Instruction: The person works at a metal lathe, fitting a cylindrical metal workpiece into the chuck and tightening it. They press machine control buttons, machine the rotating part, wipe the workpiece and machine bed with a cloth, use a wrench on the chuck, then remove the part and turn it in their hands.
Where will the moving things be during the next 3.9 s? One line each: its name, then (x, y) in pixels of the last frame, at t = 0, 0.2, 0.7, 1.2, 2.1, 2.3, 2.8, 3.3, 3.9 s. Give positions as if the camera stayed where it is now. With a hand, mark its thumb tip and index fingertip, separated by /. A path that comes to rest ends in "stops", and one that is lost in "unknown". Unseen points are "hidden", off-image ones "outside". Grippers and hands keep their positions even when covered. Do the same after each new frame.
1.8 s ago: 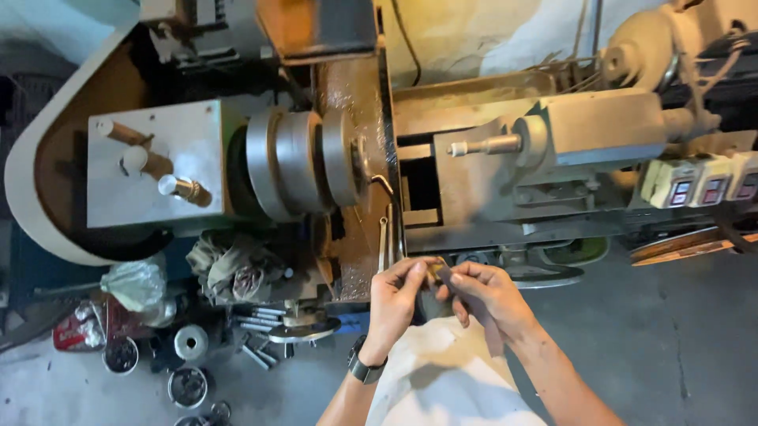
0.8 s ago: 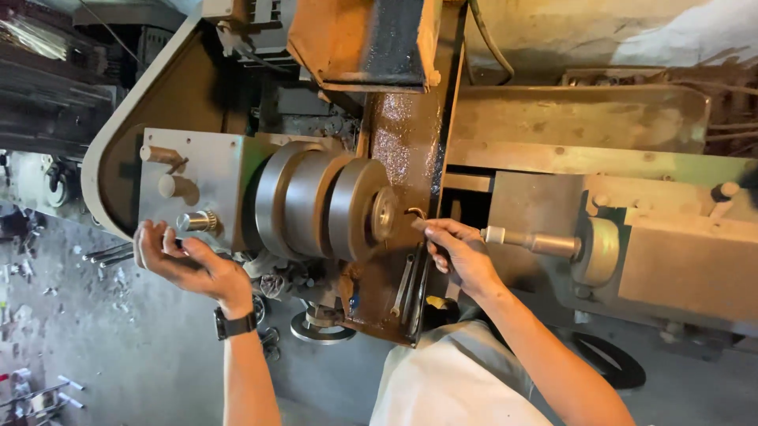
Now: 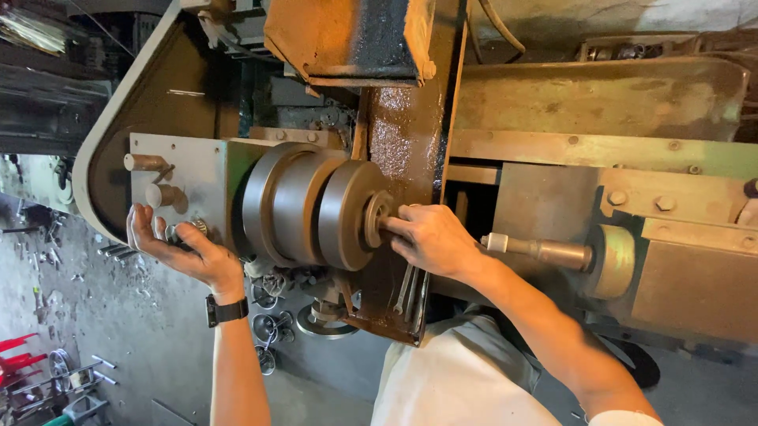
strip of sandpaper: (386, 225) (391, 235) (404, 263) hidden hidden hidden (378, 239) stops
left hand: (179, 225)/(135, 213) (176, 222)/(134, 210) (170, 219)/(129, 212) (178, 231)/(125, 235) (181, 233)/(122, 240) (181, 229)/(124, 231) (182, 225)/(134, 224) (184, 223)/(138, 220) (186, 221)/(141, 219)
right hand: (395, 243)/(385, 223) (396, 248)/(390, 224) (398, 248)/(371, 217) (412, 231)/(413, 224) (406, 234)/(391, 219) (390, 243)/(402, 241) (381, 251)/(378, 244) (378, 252)/(358, 229) (381, 252)/(364, 234)

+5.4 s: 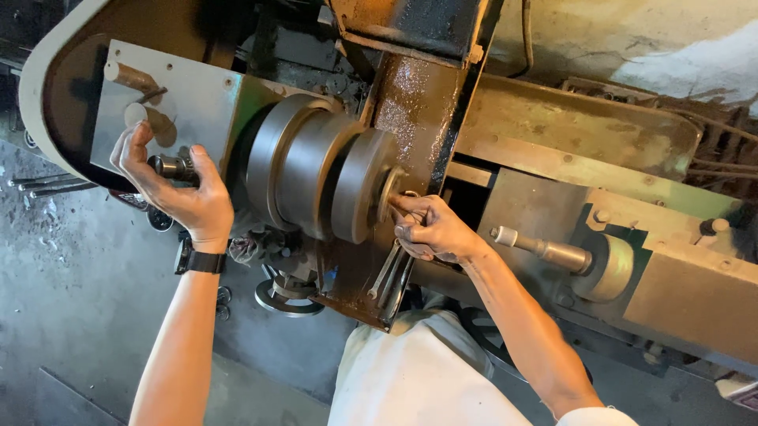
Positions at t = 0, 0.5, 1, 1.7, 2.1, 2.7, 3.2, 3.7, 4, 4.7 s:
strip of sandpaper: (397, 213) (398, 215) (398, 215) (452, 301) (402, 348) (396, 325) (444, 279) (451, 237) (446, 225) (435, 216)
left hand: (195, 150)/(150, 133) (196, 148)/(151, 131) (192, 149)/(144, 130) (256, 310)/(239, 290) (379, 335)/(380, 323) (362, 345)/(359, 333) (395, 360)/(387, 334) (222, 207)/(177, 196) (233, 183)/(177, 161) (253, 166)/(201, 145)
right hand: (400, 230)/(381, 212) (401, 234)/(387, 218) (402, 234)/(386, 219) (449, 295)/(447, 260) (400, 351)/(401, 332) (429, 327)/(423, 303) (451, 274)/(449, 275) (462, 239)/(447, 233) (457, 230)/(445, 227) (438, 234)/(435, 213)

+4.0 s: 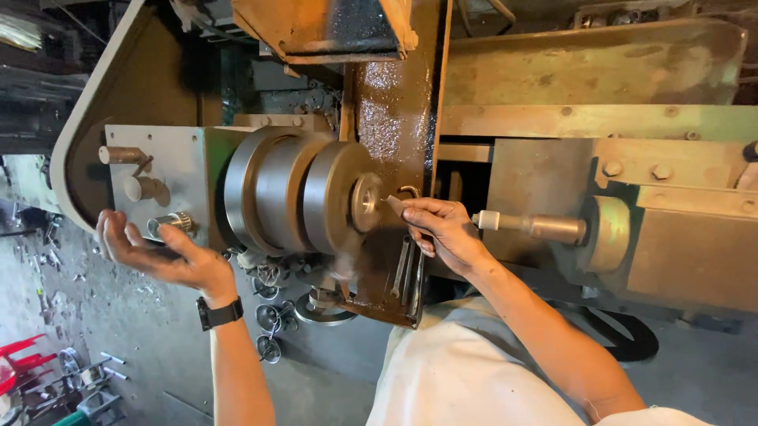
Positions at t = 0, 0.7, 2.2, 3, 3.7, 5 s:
strip of sandpaper: (399, 208) (374, 205) (396, 237) (397, 237) (398, 239) hidden
left hand: (160, 228)/(109, 221) (181, 206)/(131, 200) (177, 204)/(138, 196) (176, 203)/(141, 195) (174, 205)/(139, 198) (517, 320)/(533, 299)
right hand: (410, 212)/(400, 210) (383, 222)/(374, 202) (383, 227)/(371, 224) (378, 228)/(376, 225) (387, 230)/(393, 230) outside

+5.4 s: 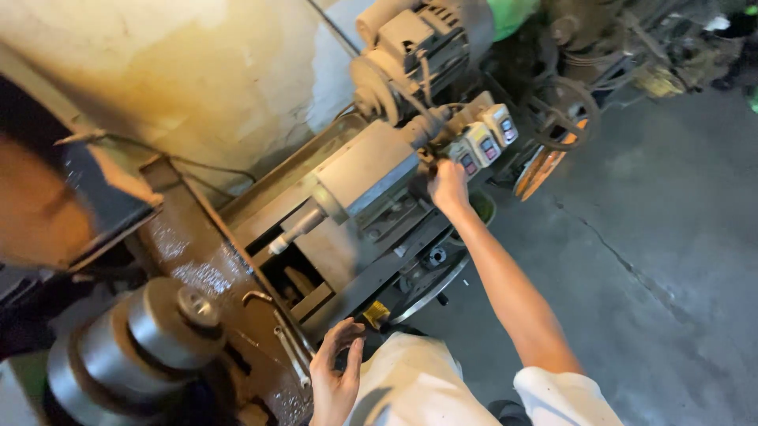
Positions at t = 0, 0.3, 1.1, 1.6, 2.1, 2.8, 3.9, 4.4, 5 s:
silver combination wrench: (291, 355) (291, 355) (275, 361) (274, 376) (263, 401) (268, 369) (206, 340) (223, 367) (210, 345)
round steel lathe chuck: (133, 353) (133, 353) (133, 353) (133, 353) (108, 367) (129, 366) (141, 349) (89, 384) (113, 374)
left hand: (358, 343)/(350, 321) (311, 412)/(299, 395) outside outside (35, 368)/(14, 361) (52, 333)/(55, 343) (52, 342)/(41, 361) (29, 412)/outside (42, 398)/(9, 406)
right hand: (435, 175)/(436, 173) (403, 224)/(404, 227) (291, 358)/(295, 353) (284, 379)/(300, 366) (283, 395)/(282, 392) (273, 368)/(263, 339) (227, 340)/(203, 311) (229, 356)/(208, 333) (232, 350)/(208, 324)

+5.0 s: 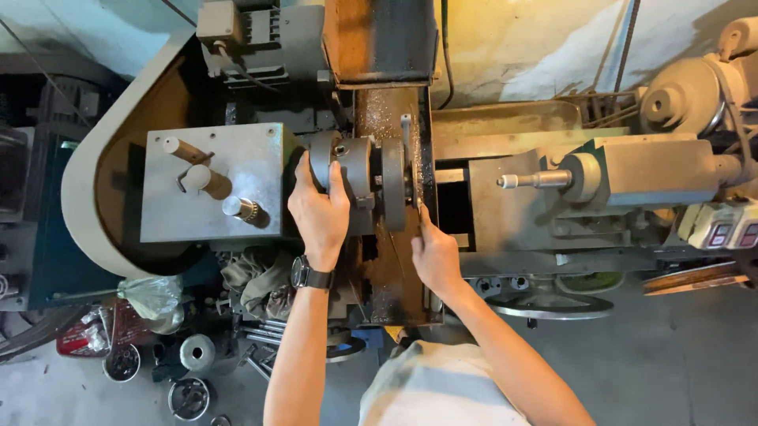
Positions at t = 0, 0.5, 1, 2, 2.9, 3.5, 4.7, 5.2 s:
silver combination wrench: (420, 220) (450, 202) (428, 217) (425, 258) stops
metal workpiece with ring ends: (407, 148) (407, 148) (407, 148) (410, 155) (403, 163) (422, 271) outside (558, 388)
grey-brown cloth rag: (257, 282) (257, 282) (257, 282) (257, 282) (257, 282) (257, 282) (347, 360) (615, 320)
round steel lathe chuck: (358, 183) (363, 171) (347, 178) (357, 165) stops
left hand: (333, 164)/(308, 150) (343, 194)/(313, 177) (419, 166)/(406, 150) (421, 159)/(410, 145) (416, 156)/(407, 150) (412, 302)/(415, 286) outside/(282, 406) (616, 419)/(574, 371)
right hand: (418, 235)/(421, 202) (434, 212)/(445, 185) (424, 233)/(414, 205) (427, 241)/(425, 221) (415, 176)/(413, 175) (443, 233)/(424, 225) outside/(400, 391) outside

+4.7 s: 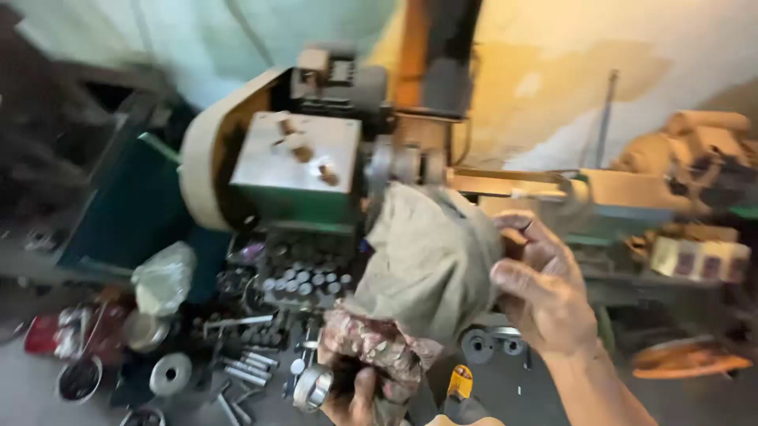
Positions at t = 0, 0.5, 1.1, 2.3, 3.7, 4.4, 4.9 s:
metal workpiece with ring ends: (314, 388) (580, 329) (621, 284) (550, 259) (556, 270) (606, 290) (482, 312)
grey-brown cloth rag: (415, 284) (600, 278) (635, 342) (539, 303) (594, 347) (595, 280) (517, 338)
left hand: (365, 371)/(343, 336) (630, 360)/(592, 318) (635, 302)/(634, 298) (576, 278)/(573, 276) (585, 284)/(581, 277) (599, 303)/(591, 302) (531, 316)/(526, 311)
right hand: (495, 266)/(495, 223) (688, 324)/(713, 324) (693, 335)/(701, 314) (581, 316)/(578, 311) (621, 345)/(614, 317) (612, 277)/(631, 252) (541, 316)/(542, 304)

